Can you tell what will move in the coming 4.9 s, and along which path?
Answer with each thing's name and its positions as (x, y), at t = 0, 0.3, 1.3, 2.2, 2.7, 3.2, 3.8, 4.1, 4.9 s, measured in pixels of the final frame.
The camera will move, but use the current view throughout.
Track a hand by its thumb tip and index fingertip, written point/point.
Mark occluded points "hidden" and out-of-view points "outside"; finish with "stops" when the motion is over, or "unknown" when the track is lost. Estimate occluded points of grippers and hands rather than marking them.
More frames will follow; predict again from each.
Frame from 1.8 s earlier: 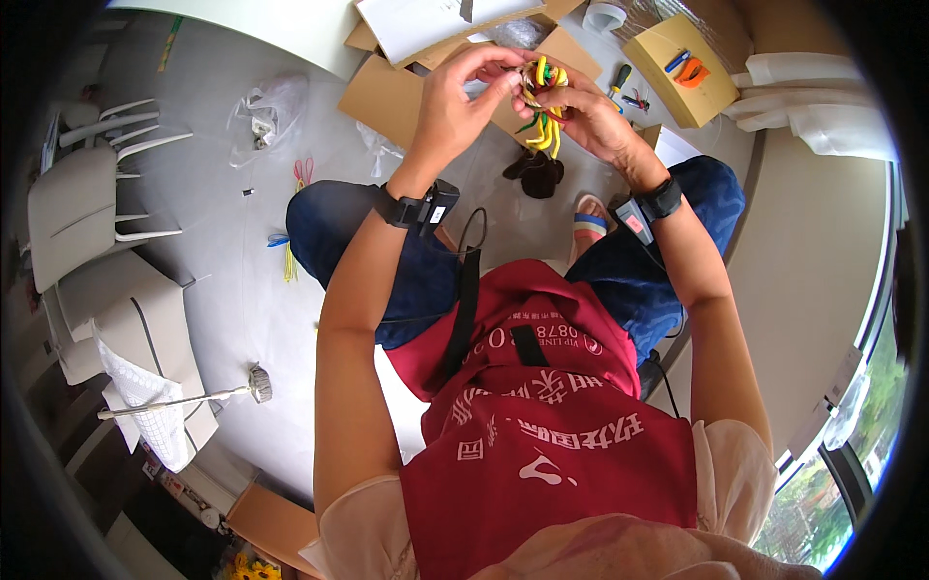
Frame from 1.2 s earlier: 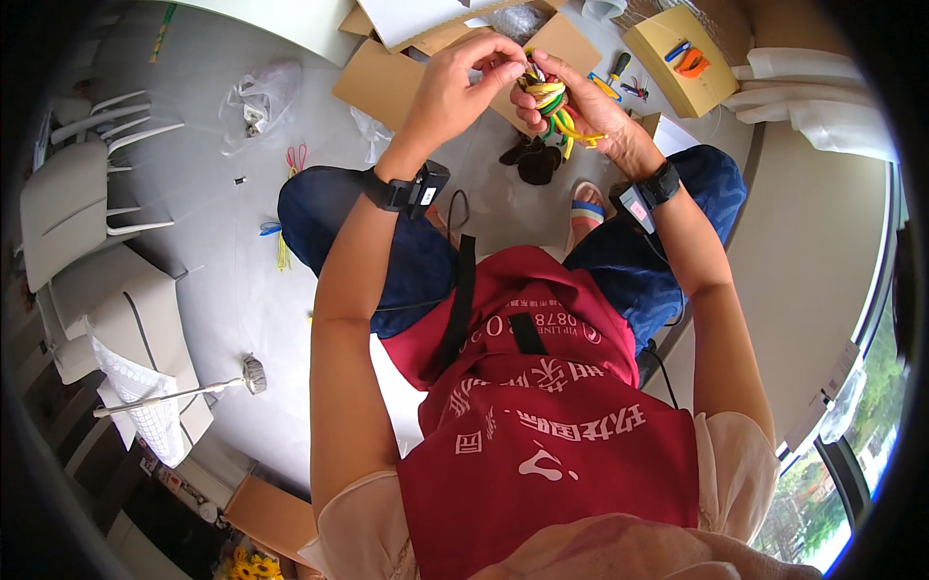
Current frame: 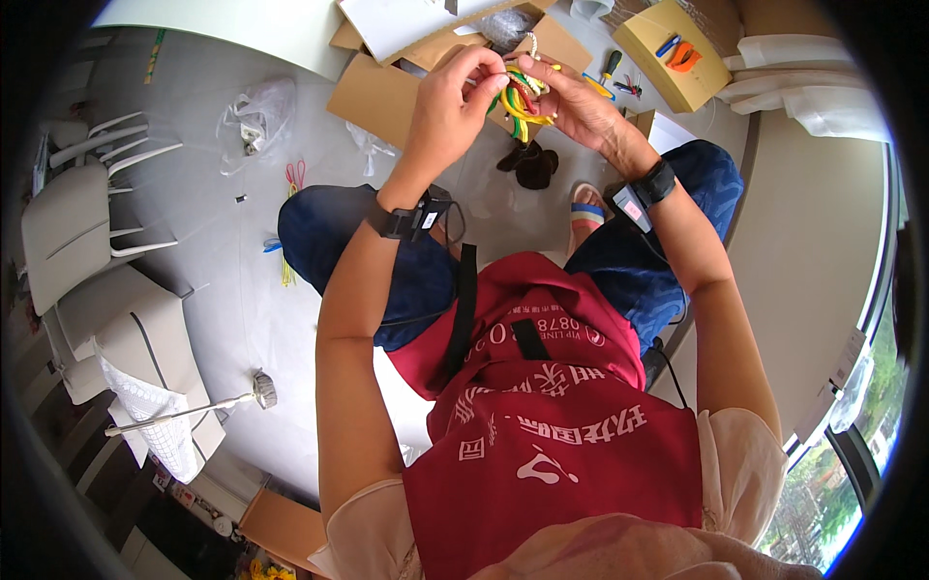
bundle of multicolored cords: (521, 96) (522, 85) (548, 76) (546, 81) (527, 85) (515, 81) (532, 80) (528, 100) (520, 82)
left hand: (506, 77)/(501, 72) (463, 57)/(473, 55) (415, 50)/(425, 64) (440, 59)/(442, 69) (493, 77)/(492, 89) (457, 47)/(480, 77) (443, 38)/(476, 52) (448, 41)/(463, 72) (458, 55)/(440, 32)
right hand: (531, 57)/(506, 68) (541, 49)/(505, 56) (546, 51)/(517, 61) (547, 65)/(514, 88) (546, 76)/(505, 81) (518, 68)/(498, 64) (533, 69)/(515, 54) (517, 91)/(511, 71) (504, 101)/(497, 52)

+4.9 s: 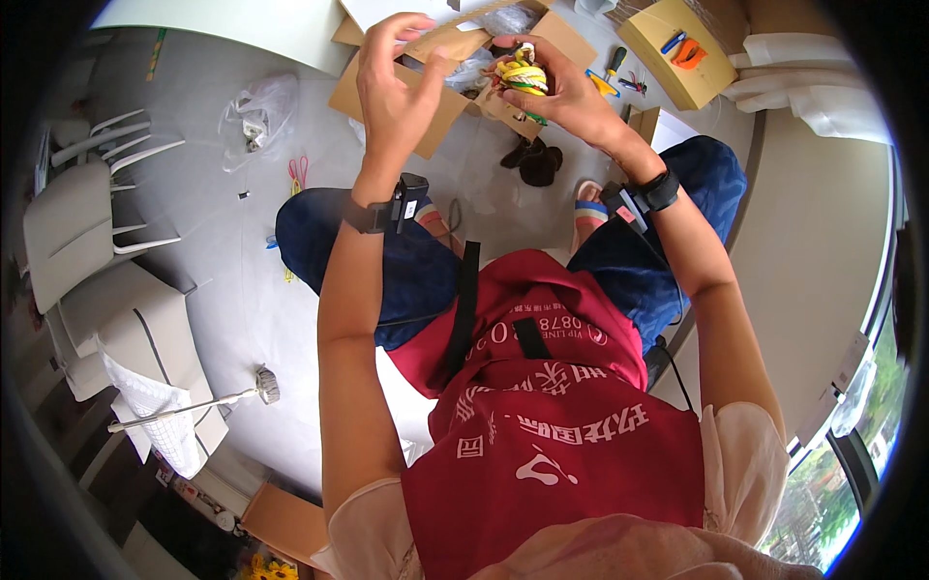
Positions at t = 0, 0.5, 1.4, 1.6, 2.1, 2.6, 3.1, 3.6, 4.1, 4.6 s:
bundle of multicolored cords: (521, 78) (511, 72) (501, 77) (496, 91) (505, 51) (486, 89) (517, 118) (503, 133) (500, 154) (472, 179)
yellow cord: hidden hidden hidden hidden hidden hidden hidden (504, 91) (304, 75) (359, 113)
left hand: (457, 51)/(438, 29) (496, 74)/(487, 58) (477, 69)/(486, 59) (475, 74)/(473, 65) (448, 60)/(446, 44) (443, 58)/(454, 39) (429, 101)/(457, 68) (479, 82)/(483, 80) (292, 40)/(304, 44) (318, 51)/(336, 53)
right hand: (505, 98)/(497, 48) (517, 77)/(510, 33) (521, 68)/(504, 46) (507, 86)/(495, 49) (550, 55)/(552, 42) (547, 128)/(512, 86) (500, 120)/(494, 119) (494, 140)/(487, 139) (492, 152)/(482, 153) (464, 94)/(470, 95)

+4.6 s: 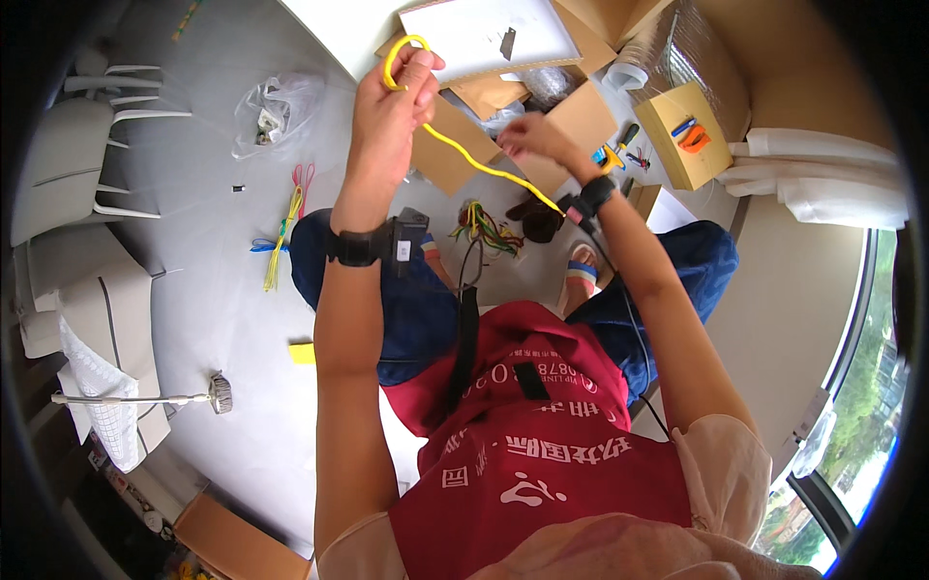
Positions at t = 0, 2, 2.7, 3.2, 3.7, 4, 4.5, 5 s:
yellow cord: (440, 136) (382, 57) (392, 54) (397, 53) (432, 64) (452, 81) (453, 84) (470, 86)
metal utility blade: (508, 42) (479, 43) (485, 41) (481, 44) (461, 32) (464, 53) (486, 78) (503, 78)
left hand: (422, 58)/(436, 68) (402, 36)/(423, 50) (411, 36)/(432, 49) (414, 36)/(434, 49) (422, 51)/(424, 55) (445, 66)/(435, 58) (487, 80)/(475, 75) (500, 86)/(491, 79)
right hand: (498, 142)/(501, 144) (500, 38)/(496, 27) (498, 44)/(492, 28) (491, 49)/(485, 36) (468, 41)/(463, 14) (478, 65)/(474, 27) (501, 99)/(501, 60) (510, 100)/(508, 92)

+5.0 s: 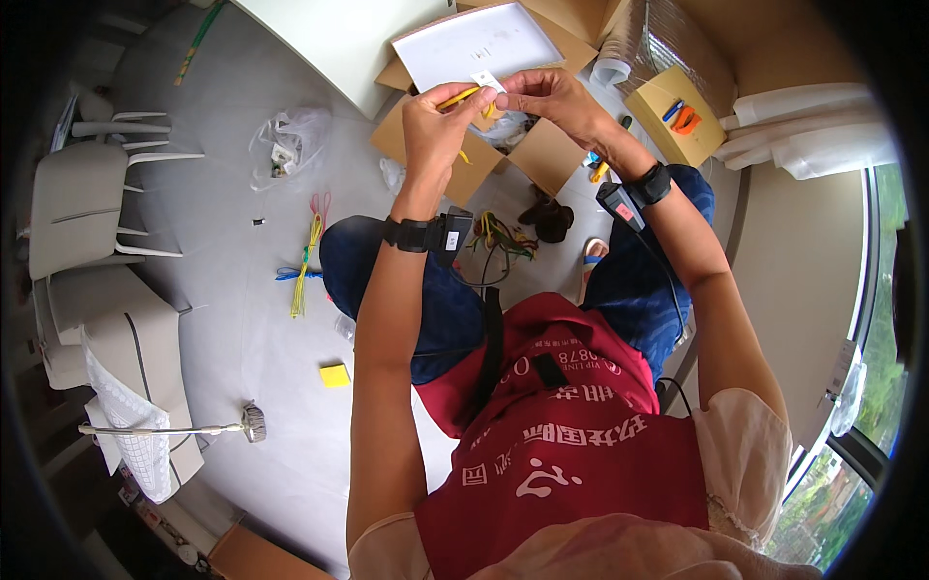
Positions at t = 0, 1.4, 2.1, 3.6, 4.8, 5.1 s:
yellow cord: (463, 97) (476, 101) (502, 129) (507, 88) (510, 76) (500, 132)
metal utility blade: (491, 86) (498, 121) (506, 139) (513, 91) (507, 73) (502, 133)
left hand: (490, 93)/(481, 88) (467, 93)/(465, 91) (500, 108)/(497, 104) (512, 98)/(505, 93) (518, 126)/(521, 118) (503, 110)/(501, 106)
right hand: (501, 105)/(498, 98) (519, 126)/(517, 115) (520, 128)/(514, 125) (529, 109)/(519, 100) (540, 88)/(540, 88) (532, 126)/(527, 126)

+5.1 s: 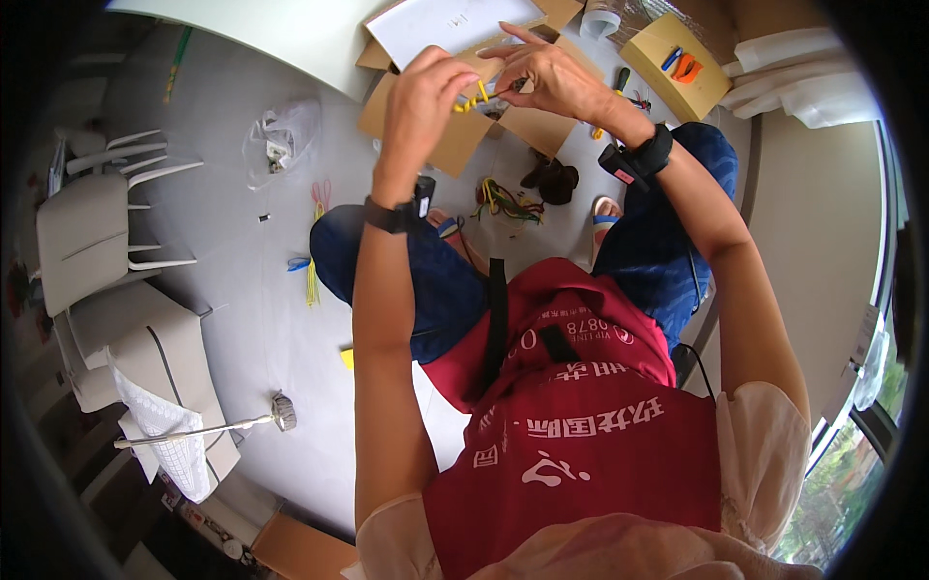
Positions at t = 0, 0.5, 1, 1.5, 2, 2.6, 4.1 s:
yellow cord: (473, 100) (487, 42) (473, 116) (455, 48) (442, 43) (467, 29) (499, 93)
metal utility blade: (478, 100) (479, 39) (468, 121) (453, 48) (446, 46) (464, 27) hidden
left hand: (471, 77)/(469, 73) (501, 92)/(504, 87) (473, 78)/(478, 71) (476, 64)/(468, 59) (462, 57)/(454, 54) (490, 74)/(489, 69) (495, 86)/(490, 83)
right hand: (508, 89)/(503, 90) (518, 50)/(514, 46) (505, 111)/(497, 106) (498, 69)/(491, 63) (497, 68)/(491, 61) (506, 44)/(510, 45) (514, 86)/(523, 85)

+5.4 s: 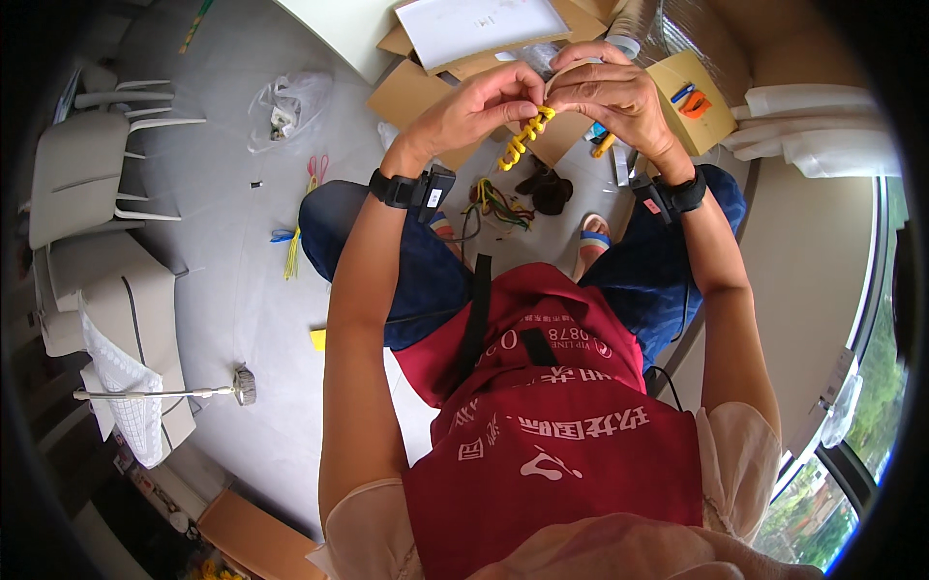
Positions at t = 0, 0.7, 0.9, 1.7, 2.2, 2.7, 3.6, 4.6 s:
yellow cord: (527, 135) (531, 97) (530, 93) (519, 75) (535, 76) (534, 79) (539, 117) (525, 90)
metal utility blade: (527, 135) (531, 94) (530, 93) (527, 93) (541, 85) (538, 82) (544, 121) (527, 96)
left hand: (534, 112)/(540, 108) (522, 89)/(524, 76) (518, 82)/(520, 69) (511, 65)/(504, 59) (500, 60)/(496, 55) (506, 61)/(504, 53) (515, 93)/(518, 84) (513, 75)/(508, 64)
right hand: (569, 108)/(555, 97) (549, 92)/(532, 61) (531, 97)/(529, 67) (524, 87)/(529, 80) (539, 76)/(538, 69) (538, 75)/(536, 67) (528, 107)/(529, 100) (520, 84)/(523, 78)

